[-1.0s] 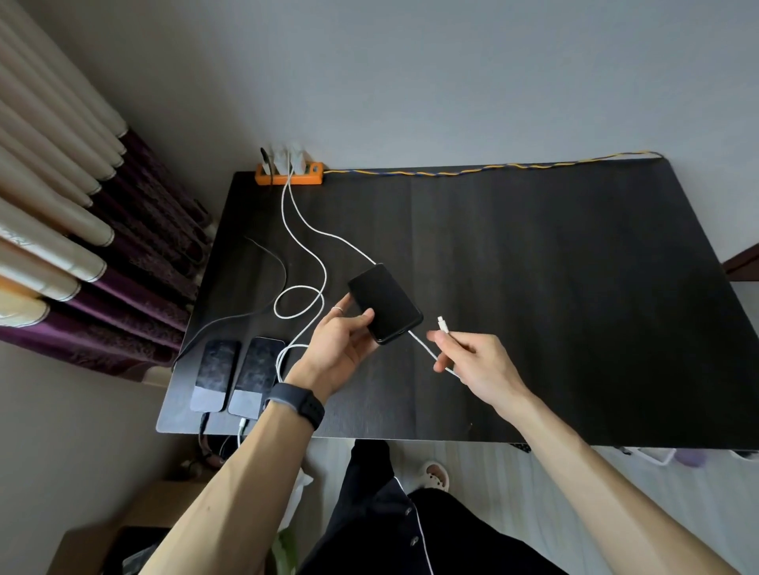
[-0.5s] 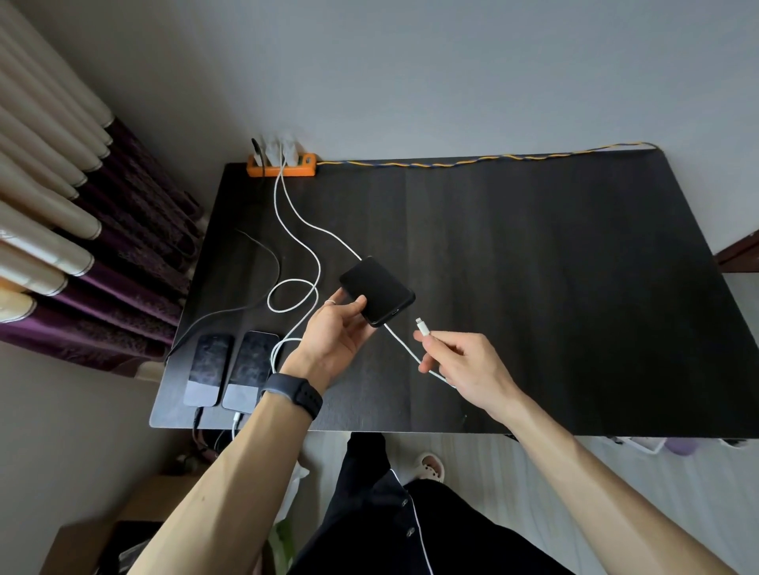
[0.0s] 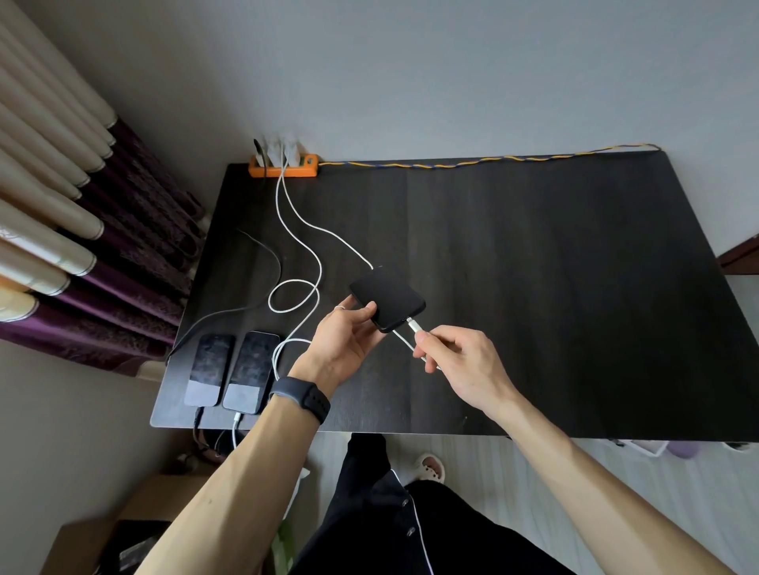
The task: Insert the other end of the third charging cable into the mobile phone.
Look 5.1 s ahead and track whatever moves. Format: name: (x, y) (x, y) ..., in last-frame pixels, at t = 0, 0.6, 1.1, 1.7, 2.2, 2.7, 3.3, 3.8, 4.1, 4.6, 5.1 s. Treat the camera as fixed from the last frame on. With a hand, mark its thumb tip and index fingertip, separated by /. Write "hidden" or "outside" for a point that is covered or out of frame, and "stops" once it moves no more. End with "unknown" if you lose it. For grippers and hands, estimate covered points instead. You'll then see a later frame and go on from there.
black smartphone: (388, 298) (390, 284) (391, 277) (400, 287) (399, 292) (378, 359) (357, 386) (336, 375) (338, 366) (329, 366) (319, 366)
white charging cable: (358, 253) (348, 244) (342, 240) (354, 248) (352, 248) (372, 281) (357, 292) stops
left hand: (377, 309)/(378, 291) (380, 302)/(366, 270) (381, 298)/(363, 259) (389, 306)/(368, 271) (390, 311)/(367, 273) (365, 374)/(350, 337) (313, 400)/(330, 352) (292, 385)/(307, 336) (296, 368)/(305, 333) (258, 389)/(242, 354) (271, 381)/(233, 352)
right hand: (420, 331)/(416, 357) (418, 337)/(416, 361) (420, 337)/(417, 355) (417, 352)/(415, 373) (421, 354)/(422, 373) (394, 406)/(400, 416) (364, 407)/(368, 411) (341, 394)/(351, 398) (338, 380)/(358, 381) (318, 379)/(351, 363) (294, 382)/(347, 340)

